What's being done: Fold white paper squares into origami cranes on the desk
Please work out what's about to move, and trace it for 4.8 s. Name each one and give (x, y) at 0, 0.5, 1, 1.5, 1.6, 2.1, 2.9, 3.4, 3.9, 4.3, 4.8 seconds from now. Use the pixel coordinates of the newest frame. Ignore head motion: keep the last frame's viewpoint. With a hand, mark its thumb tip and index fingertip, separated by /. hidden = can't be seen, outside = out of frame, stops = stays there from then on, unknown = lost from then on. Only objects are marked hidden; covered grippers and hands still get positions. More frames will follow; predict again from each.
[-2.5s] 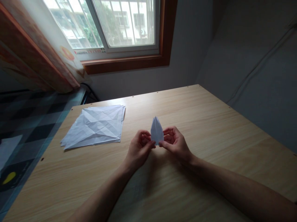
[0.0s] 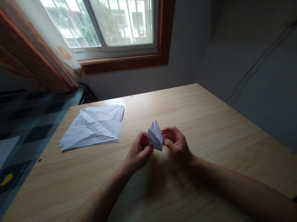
white origami crane: (156, 137) (156, 145) (152, 144) (150, 143) (151, 143) (154, 142) (156, 148) (156, 147) stops
left hand: (154, 146)/(151, 142) (158, 152)/(157, 135) (158, 149)/(151, 147) (157, 143)/(150, 142) (157, 144)/(151, 142) (156, 140)/(151, 138) (156, 142)/(148, 146) (162, 149)/(152, 148) (156, 149)/(152, 155) (151, 143)/(150, 150) (149, 142)/(146, 151)
right hand: (163, 139)/(163, 133) (162, 142)/(160, 138) (161, 143)/(161, 145) (159, 144)/(159, 142) (157, 145)/(157, 142) (159, 137)/(161, 141) (159, 141)/(161, 144) (160, 143)/(162, 143) (160, 149)/(161, 149) (162, 147)/(165, 151) (162, 147)/(162, 153)

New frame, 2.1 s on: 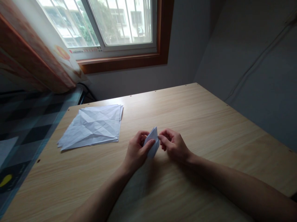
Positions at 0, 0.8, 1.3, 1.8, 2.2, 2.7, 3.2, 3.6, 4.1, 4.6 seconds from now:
white origami crane: (153, 141) (155, 148) (155, 146) (154, 145) (156, 146) (154, 146) (154, 136) (154, 131) stops
left hand: (155, 140)/(150, 137) (155, 142)/(147, 146) (161, 149)/(151, 148) (155, 149)/(151, 154) (150, 143)/(149, 150) (148, 142)/(145, 150) (143, 135)/(141, 140) (140, 132)/(138, 136) (140, 132)/(134, 136) (138, 131)/(133, 132)
right hand: (158, 136)/(160, 140) (158, 140)/(160, 144) (159, 143)/(161, 142) (159, 149)/(160, 149) (161, 147)/(164, 151) (161, 146)/(161, 152) (165, 138)/(166, 132) (165, 129)/(167, 134) (171, 125)/(173, 129) (171, 125)/(173, 129)

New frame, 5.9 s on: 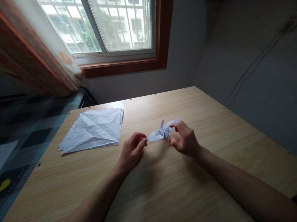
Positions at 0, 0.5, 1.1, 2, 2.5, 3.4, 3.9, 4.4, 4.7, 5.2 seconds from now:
white origami crane: (162, 133) (176, 117) (199, 106) stops
creased white paper square: (96, 126) (96, 126) (96, 126) (96, 126) (96, 126) (96, 127) (116, 116) (154, 137) (157, 136) (158, 138)
left hand: (146, 139)/(146, 139) (146, 139)/(145, 140) (144, 138)/(144, 140) (113, 139)/(106, 129) (110, 137)/(106, 130) (111, 136)/(112, 130) (108, 115)/(113, 117) (133, 128)/(127, 120) (157, 153)/(154, 135) (152, 172)/(151, 141)
right hand: (172, 136)/(170, 129) (179, 118)/(181, 120) (200, 107)/(202, 110) (196, 114)/(200, 111) (178, 129)/(178, 129) (175, 129)/(175, 130) (176, 129)/(179, 115) (173, 131)/(171, 118) (174, 135)/(166, 123) (168, 147)/(163, 130)

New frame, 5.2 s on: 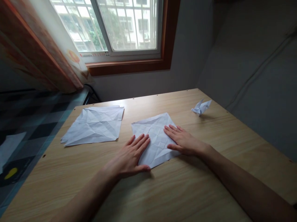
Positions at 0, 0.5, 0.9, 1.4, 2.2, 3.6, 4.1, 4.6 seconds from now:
creased white paper square: (156, 138) (157, 140) (154, 142) (150, 136) (153, 138) (142, 140) stops
left hand: (150, 170)/(151, 140) (143, 172)/(147, 145) (128, 152)/(137, 145) (132, 145)/(132, 140) (140, 152)/(150, 144) (149, 156)/(147, 152) (150, 160)/(146, 154) (150, 159)/(146, 153)
right hand: (166, 147)/(163, 131) (174, 148)/(169, 132) (187, 160)/(170, 133) (169, 138)/(172, 143) (157, 149)/(149, 139) (162, 158)/(160, 155) (160, 159)/(163, 156) (159, 155)/(160, 159)

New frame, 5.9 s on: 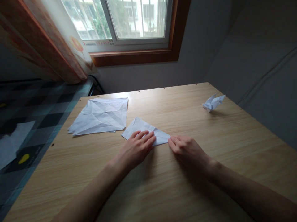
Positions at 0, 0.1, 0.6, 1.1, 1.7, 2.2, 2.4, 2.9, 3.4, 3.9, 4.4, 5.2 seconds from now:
creased white paper square: (145, 132) (145, 132) (149, 127) (155, 137) (156, 136) (157, 136) (158, 137) (157, 136) (164, 142) (163, 137) (160, 137) (169, 136)
left hand: (152, 145)/(156, 140) (151, 146)/(155, 141) (145, 136)/(143, 133) (145, 135)/(141, 130) (149, 144)/(155, 137) (152, 149)/(157, 139) (154, 150)/(156, 140) (150, 148)/(157, 143) (155, 139)/(151, 132) (167, 157)/(155, 126) (163, 155)/(153, 125) (171, 166)/(161, 131)
right hand: (176, 145)/(172, 148) (177, 144)/(174, 147) (176, 141)/(178, 134) (167, 146)/(159, 145) (169, 138)/(166, 133) (169, 140)/(162, 137) (174, 136)/(169, 135) (183, 130)/(174, 123) (174, 140)/(162, 136) (165, 137)/(165, 131) (162, 152)/(160, 134) (164, 138)/(173, 124)

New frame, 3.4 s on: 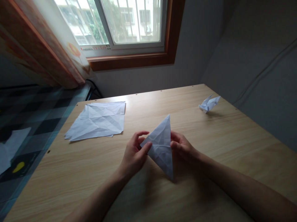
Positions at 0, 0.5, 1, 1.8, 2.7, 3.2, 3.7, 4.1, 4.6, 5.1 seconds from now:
creased white paper square: (161, 146) (160, 140) (158, 140) (166, 139) (158, 145) (158, 149) (159, 141) (157, 139) (157, 141) (157, 139)
left hand: (152, 142)/(149, 135) (165, 160)/(152, 129) (161, 158)/(151, 128) (169, 169)/(158, 134) (145, 153)/(153, 144) (152, 156)/(151, 148) (157, 162)/(151, 137) (157, 159)/(155, 141) (150, 145)/(147, 149) (155, 155)/(158, 150)
right hand: (171, 144)/(160, 139) (162, 140)/(163, 134) (159, 155)/(157, 137) (162, 141)/(171, 126) (170, 142)/(163, 144) (168, 151)/(168, 151) (174, 139)/(166, 139) (166, 151)/(165, 147) (164, 145)/(168, 148) (165, 143)/(166, 145)

